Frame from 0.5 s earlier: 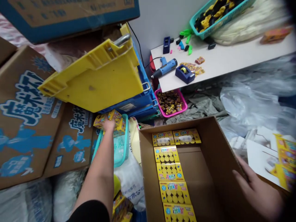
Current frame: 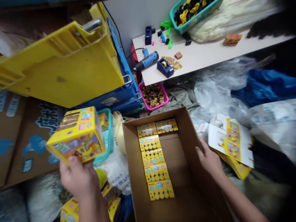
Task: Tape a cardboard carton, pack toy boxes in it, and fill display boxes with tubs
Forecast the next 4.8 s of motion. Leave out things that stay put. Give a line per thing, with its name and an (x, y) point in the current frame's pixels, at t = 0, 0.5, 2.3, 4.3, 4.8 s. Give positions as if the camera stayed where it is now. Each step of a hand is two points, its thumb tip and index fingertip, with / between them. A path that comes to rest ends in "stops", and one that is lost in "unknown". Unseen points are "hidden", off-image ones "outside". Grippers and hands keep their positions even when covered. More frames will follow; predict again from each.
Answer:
open brown cardboard carton: (171, 170) (168, 172) (174, 180) hidden hidden
yellow toy box: (76, 136) (174, 148) (171, 141) stops
yellow toy box: (83, 210) (83, 210) (60, 214) (176, 154) (176, 154)
left hand: (80, 152)/(76, 146) (182, 154)/(173, 150) outside/(22, 217) unknown

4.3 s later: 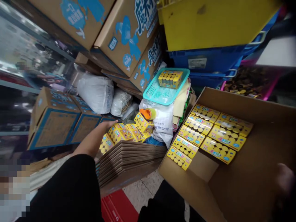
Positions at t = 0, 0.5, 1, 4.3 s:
yellow toy box: (117, 133) (135, 131) (170, 126) (210, 162)

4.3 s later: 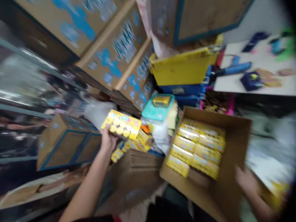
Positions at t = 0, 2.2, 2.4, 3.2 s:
yellow toy box: (121, 125) (196, 176) (197, 176) (200, 176)

